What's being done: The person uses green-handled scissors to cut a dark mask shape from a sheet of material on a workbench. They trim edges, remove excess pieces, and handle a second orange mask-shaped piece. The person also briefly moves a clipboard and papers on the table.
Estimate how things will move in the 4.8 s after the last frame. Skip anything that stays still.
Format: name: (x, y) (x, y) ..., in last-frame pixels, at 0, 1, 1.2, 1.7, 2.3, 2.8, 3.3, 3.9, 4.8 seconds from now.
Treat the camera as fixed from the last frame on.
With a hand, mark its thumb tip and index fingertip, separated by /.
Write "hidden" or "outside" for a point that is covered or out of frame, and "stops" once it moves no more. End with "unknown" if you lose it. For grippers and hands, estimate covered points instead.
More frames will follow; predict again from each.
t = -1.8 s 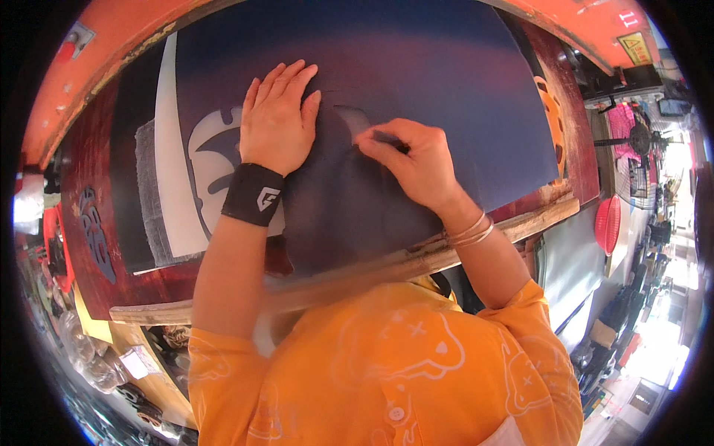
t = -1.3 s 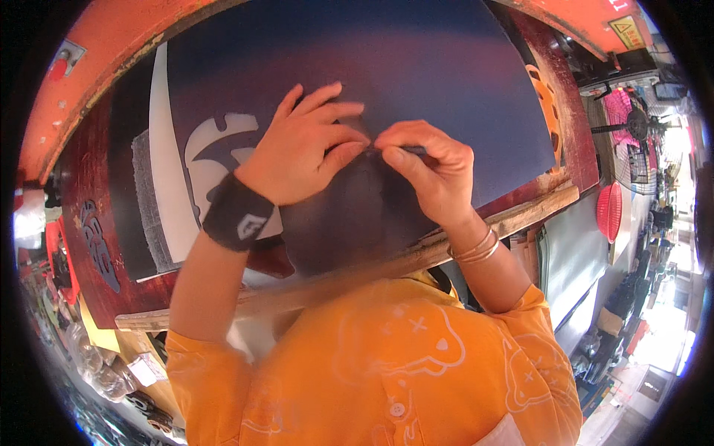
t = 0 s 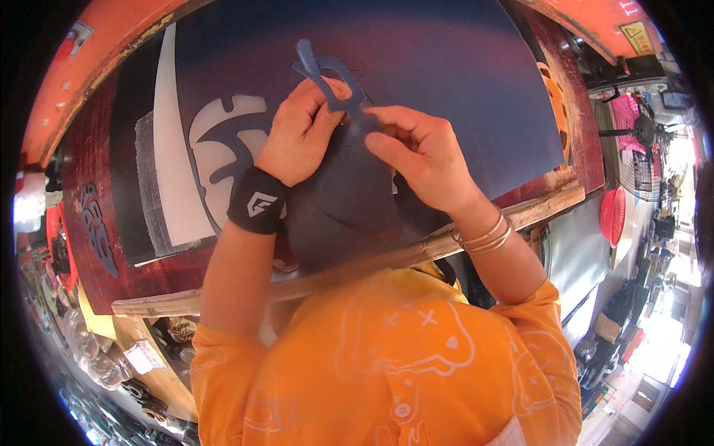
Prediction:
large dark blue sheet: (368, 100) (368, 100) (368, 100) (368, 100) (368, 100) (364, 100) (354, 99) (386, 84) (353, 82)
dark mask-shaped cutout: (346, 184) (357, 211) (341, 187) (341, 187) (341, 187) (341, 187) (341, 187) (336, 188) (357, 199)
left hand: (341, 106)/(345, 103) (346, 178)/(348, 161) (348, 171)/(351, 159) (295, 90)/(290, 58) (281, 95)/(281, 72) (282, 277)/(282, 268) (308, 247)/(280, 210) (334, 210)/(348, 193) (279, 194)/(297, 168)
right hand: (368, 148)/(369, 140) (362, 153)/(380, 154) (377, 122)/(389, 87) (392, 121)/(387, 93) (567, 118)/(567, 103) (545, 115)/(543, 96) (395, 193)/(374, 176) (375, 206)/(372, 166) (475, 153)/(472, 126)

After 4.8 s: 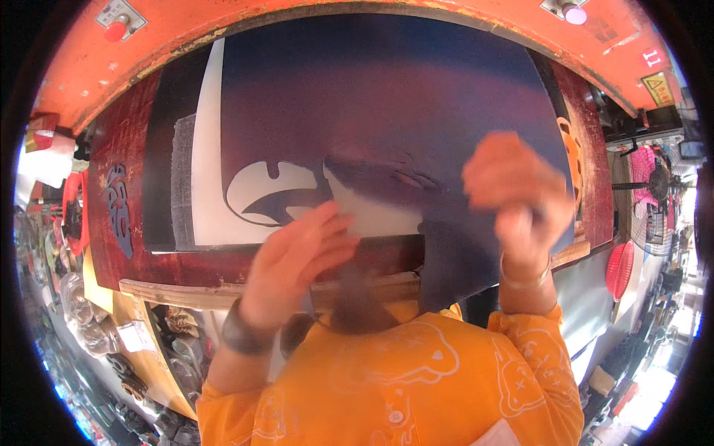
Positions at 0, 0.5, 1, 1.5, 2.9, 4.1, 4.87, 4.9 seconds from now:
large dark blue sheet: (385, 134) (417, 148) stops
dark mask-shaped cutout: (374, 234) (369, 248) (375, 248) (389, 243) (379, 255) (384, 270) (393, 253) (392, 253)
left hand: (308, 222)/(325, 199) (340, 186)/(341, 171) (359, 227)/(357, 190) (330, 121)/(329, 91) (352, 183)/(357, 172) (365, 235)/(376, 205) (383, 280)/(374, 225) (387, 281)/(379, 225)
right hand: (476, 216)/(478, 191) (341, 172)/(372, 157) (331, 169)/(372, 166) (353, 163)/(372, 166) (368, 200)/(391, 185) (375, 244)/(395, 235) (476, 263)/(472, 283) (478, 262)/(474, 281)

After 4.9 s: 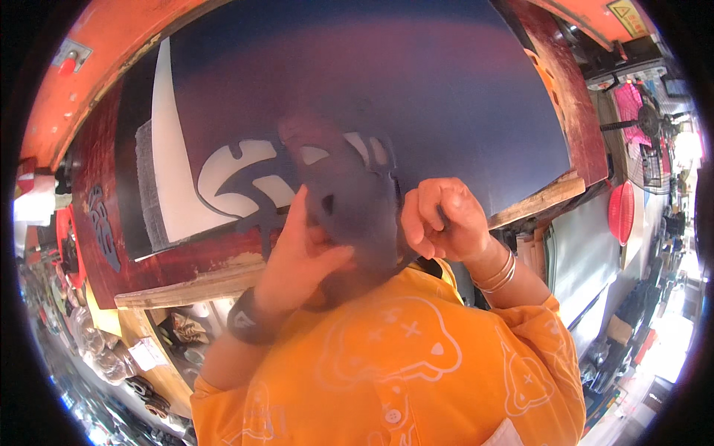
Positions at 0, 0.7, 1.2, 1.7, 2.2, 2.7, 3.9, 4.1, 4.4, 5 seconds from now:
dark mask-shaped cutout: (355, 212) (367, 208) (368, 208) (361, 211) (369, 208) (371, 206) hidden hidden hidden hidden
clipboard with papers: (146, 355) (146, 355) (146, 355) (146, 355) (146, 355) (146, 355) (158, 345) (144, 349) (156, 338) (156, 339)
left hand: (342, 239)/(329, 182) (348, 202)/(362, 177) (346, 205)/(355, 179) (356, 264)/(332, 257) (363, 214)/(365, 203) (359, 201)/(353, 233) (150, 367)/(157, 363) (148, 362)/(151, 356) (174, 352)/(167, 350) (171, 353)/(167, 351)
right hand: (438, 199)/(440, 223) (369, 227)/(400, 194) (381, 222)/(411, 203) (390, 185)/(391, 213) (381, 182)/(368, 208) (390, 199)/(392, 221) (131, 297)/(136, 299) (101, 264)/(109, 270) (118, 242)/(123, 249) (114, 256)/(121, 260)

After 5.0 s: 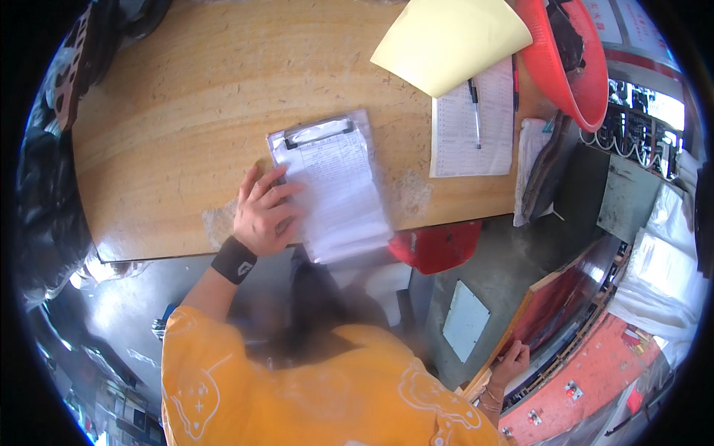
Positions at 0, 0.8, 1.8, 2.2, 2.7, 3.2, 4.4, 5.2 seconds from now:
clipboard with papers: (331, 187) (467, 426) stops
left hand: (292, 218)/(299, 214) (293, 215)/(299, 211) (307, 218)/(308, 177) (289, 206)/(291, 169) (503, 390)/(512, 380) (458, 424)/(455, 424) (460, 427)/(461, 423) (459, 430)/(464, 422)
right hand: (519, 342)/(510, 353) (521, 341)/(511, 353) (519, 342)/(510, 354) (514, 344)/(505, 347) (450, 426)/(456, 423) (442, 437)/(444, 435) (474, 428)/(472, 425) (449, 430)/(449, 429)

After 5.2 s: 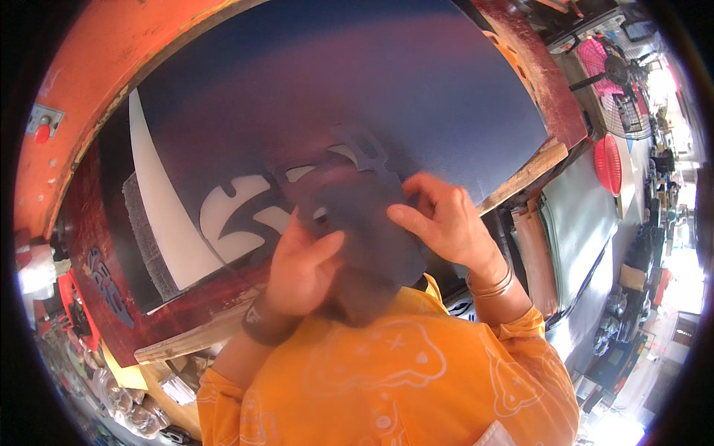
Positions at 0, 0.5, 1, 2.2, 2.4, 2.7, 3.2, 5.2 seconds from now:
large dark blue sheet: (335, 100) (335, 100) (335, 100) (335, 100) (335, 100) (335, 100) (359, 88) (329, 115)
dark mask-shaped cutout: (363, 240) (359, 233) (357, 237) (344, 236) (344, 235) (346, 230) (340, 231) (349, 227)
left hand: (335, 231)/(335, 187) (336, 213)/(345, 185) (348, 216)/(346, 184) (333, 206)/(334, 179) (325, 206)/(336, 177) (332, 203)/(349, 190) (318, 238)/(318, 203) (337, 268)/(324, 221)
right hand: (398, 208)/(408, 195) (383, 203)/(385, 222) (375, 225)/(395, 196) (336, 186)/(340, 205) (347, 206)/(339, 192) (341, 189)/(336, 180) (401, 132)/(395, 123) unknown

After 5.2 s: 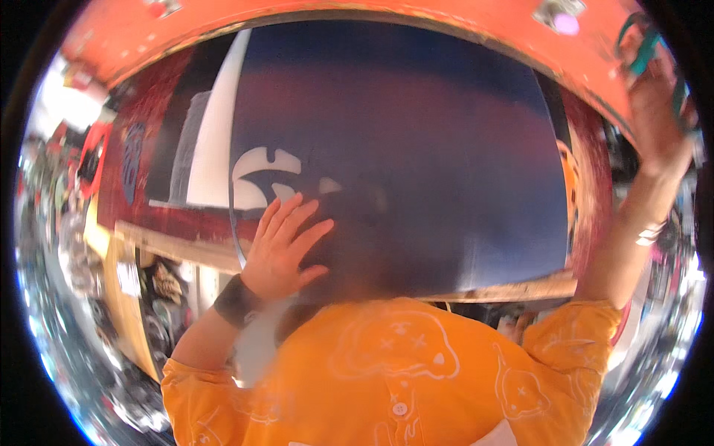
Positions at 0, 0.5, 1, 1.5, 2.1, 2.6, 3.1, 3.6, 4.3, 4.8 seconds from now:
dark mask-shaped cutout: (351, 245) (351, 245) (335, 237) (331, 237) (351, 256) (318, 242) (343, 288) (340, 264) (340, 236) (345, 258)
green-handled scissors: (647, 56) (371, 277) (340, 263) (370, 218) (439, 192) (439, 190) (454, 149) stops
left hand: (317, 267)/(328, 224) (290, 202)/(303, 154) (302, 190)/(301, 174) (290, 196)/(312, 176) (379, 216)/(387, 190) (333, 161)/(326, 186) (347, 243)/(327, 231) (336, 204)/(343, 187) (359, 126)/(355, 123) (375, 153)/(372, 140)

